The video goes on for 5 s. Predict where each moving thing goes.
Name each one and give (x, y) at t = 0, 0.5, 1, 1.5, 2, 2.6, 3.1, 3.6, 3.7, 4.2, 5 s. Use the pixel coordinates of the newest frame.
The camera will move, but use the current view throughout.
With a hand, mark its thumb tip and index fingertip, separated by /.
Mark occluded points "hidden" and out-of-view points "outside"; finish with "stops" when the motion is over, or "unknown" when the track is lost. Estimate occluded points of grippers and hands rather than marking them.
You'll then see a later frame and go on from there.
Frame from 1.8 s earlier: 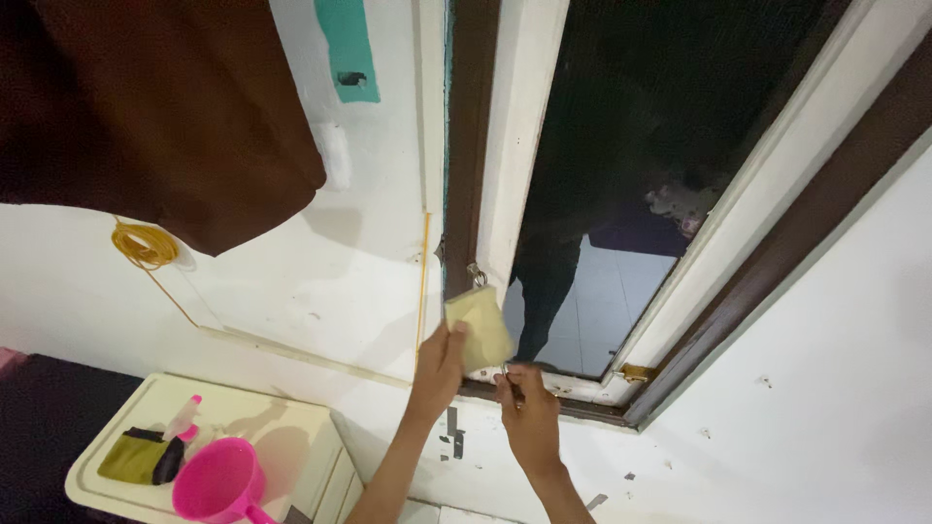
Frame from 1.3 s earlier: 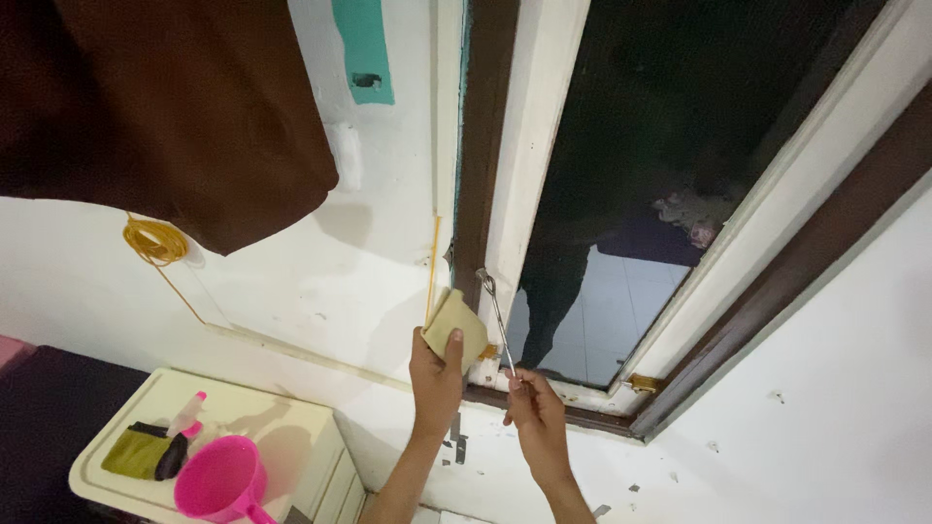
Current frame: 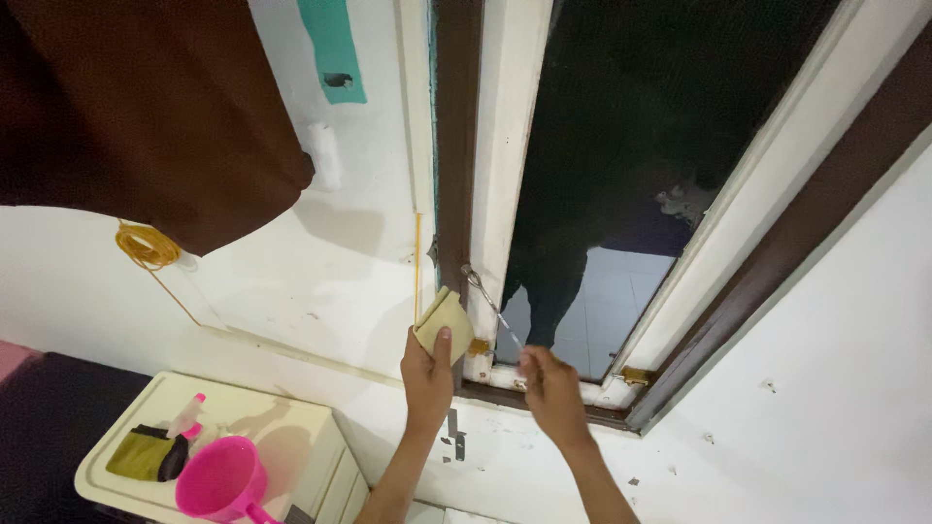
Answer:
folded pale yellow cloth: (446, 325) (489, 338) (489, 332) (484, 356) (478, 318) (480, 384) (475, 368) (489, 402) (491, 408) (522, 363) (475, 352)
metal window stay hook: (498, 313) (482, 328) (478, 302) (478, 316) (472, 283) (474, 319) (467, 310) (467, 310) (467, 310) (461, 306) (470, 307)
left hand: (444, 331)/(445, 322) (475, 342)/(485, 338) (487, 362)/(477, 316) (495, 390)/(493, 342) (486, 349)/(485, 302) (468, 408)/(478, 373) (457, 374)/(458, 361) (489, 390)/(493, 376) (494, 393)/(495, 379) (464, 323)/(455, 319) (462, 359)/(474, 348)
right hand: (524, 359)/(522, 356) (495, 392)/(492, 391) (491, 399)/(488, 396) (491, 405)/(487, 396) (484, 393)/(482, 388) (485, 388)/(478, 369) (490, 386)/(492, 346) (495, 413)/(492, 388) (497, 413)/(500, 399) (532, 367)/(535, 354) (487, 383)/(473, 340)

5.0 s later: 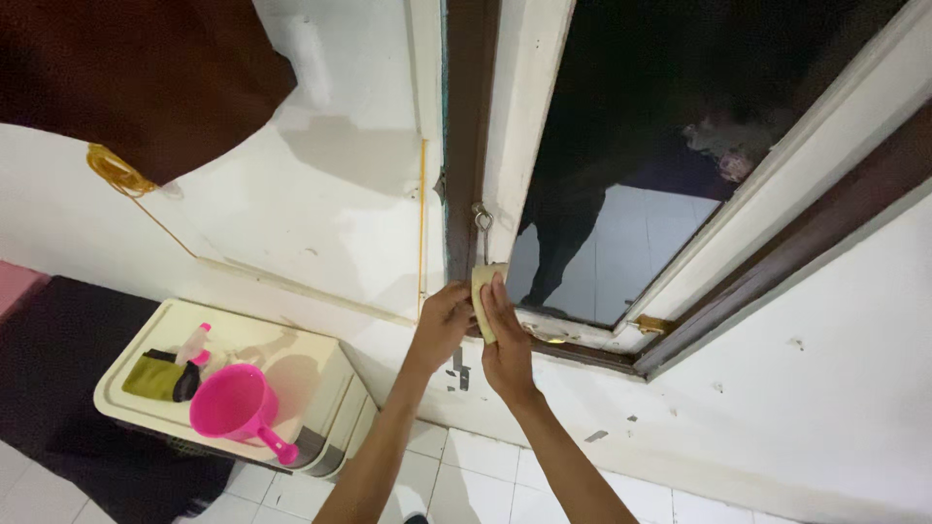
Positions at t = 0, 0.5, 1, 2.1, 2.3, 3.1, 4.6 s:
folded pale yellow cloth: (485, 298) (506, 324) (497, 278) (505, 260) (500, 280) (494, 300) (497, 301)
left hand: (471, 305)/(484, 294) (471, 274)/(469, 269) (468, 274)/(461, 270) (459, 280)/(443, 261) (458, 280)/(443, 262) (462, 288)/(470, 267) (459, 297)/(469, 268)
right hand: (497, 331)/(484, 287) (508, 342)/(513, 312) (488, 313)/(485, 270) (496, 283)/(491, 248) (494, 312)/(490, 272) (501, 337)/(488, 296) (504, 339)/(492, 295)

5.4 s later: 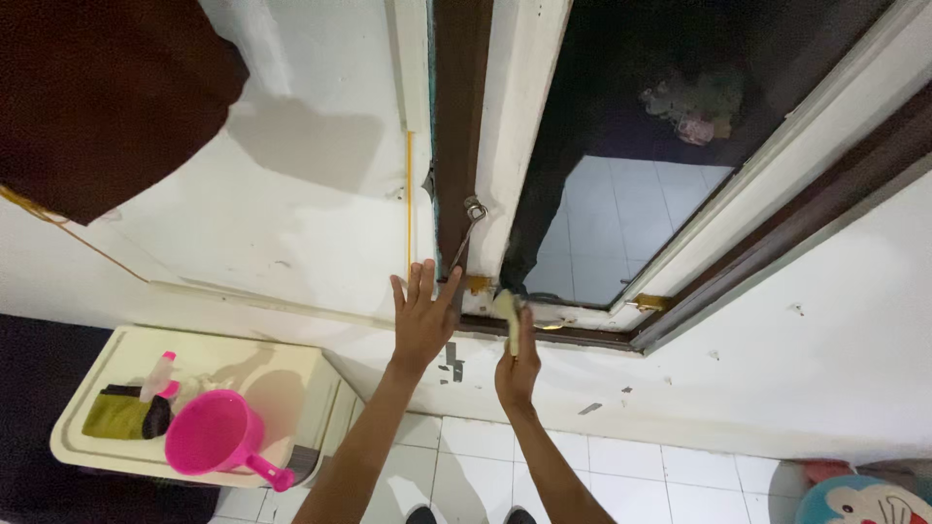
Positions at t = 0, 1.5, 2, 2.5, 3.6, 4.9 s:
folded pale yellow cloth: (508, 317) (487, 315) (500, 344) (501, 353) (474, 318) (482, 315)
left hand: (447, 304)/(457, 270) (445, 311)/(454, 272) (455, 312)/(454, 273) (468, 326)/(467, 287) (486, 330)/(460, 308) (501, 327)/(482, 312)
right hand: (515, 341)/(527, 306) (488, 341)/(483, 304) (510, 364)/(507, 338) (513, 353)/(511, 338) (543, 356)/(546, 327) (545, 369)/(546, 323)

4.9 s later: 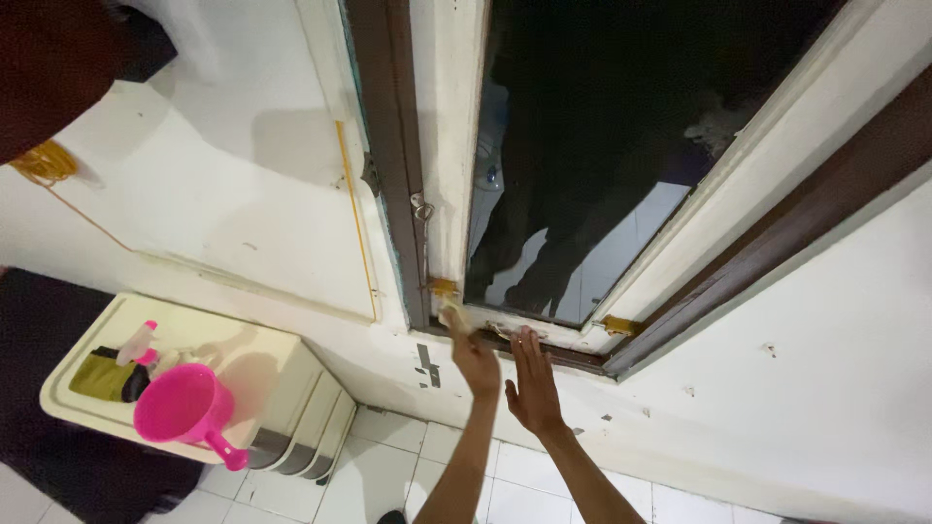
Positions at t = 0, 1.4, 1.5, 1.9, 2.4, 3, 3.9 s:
folded pale yellow cloth: (454, 319) (459, 319) (458, 321) (453, 337) (403, 325) (425, 328) (441, 338)
left hand: (472, 333)/(455, 316) (468, 343)/(465, 309) (466, 340)/(464, 309) (453, 359)/(467, 328) (403, 347)/(399, 314) (429, 351)/(436, 320) (444, 358)/(451, 324)
right hand: (511, 381)/(515, 334) (507, 382)/(517, 335) (506, 382)/(517, 335) (504, 379)/(514, 336) (501, 379)/(516, 333) (504, 380)/(517, 336) (541, 389)/(560, 356)

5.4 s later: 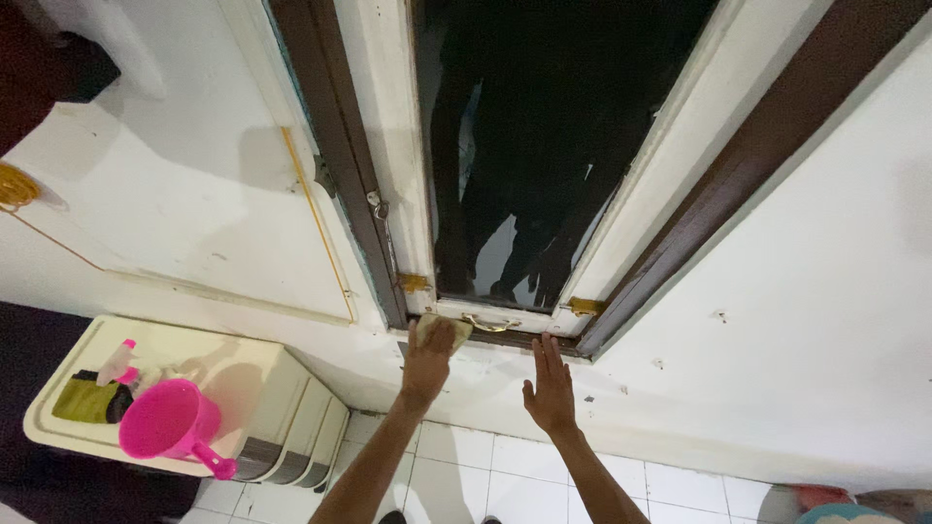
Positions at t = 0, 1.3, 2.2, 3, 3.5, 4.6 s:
folded pale yellow cloth: (441, 332) (498, 344) (422, 334) (476, 332) (484, 335) (456, 342)
left hand: (437, 354)/(453, 324) (498, 362)/(508, 336) (421, 348)/(429, 323) (477, 356)/(486, 321) (479, 359)/(495, 331) (453, 366)/(466, 330)
right hand: (528, 382)/(537, 339) (533, 383)/(541, 340) (526, 381)/(538, 340) (508, 381)/(520, 342) stops

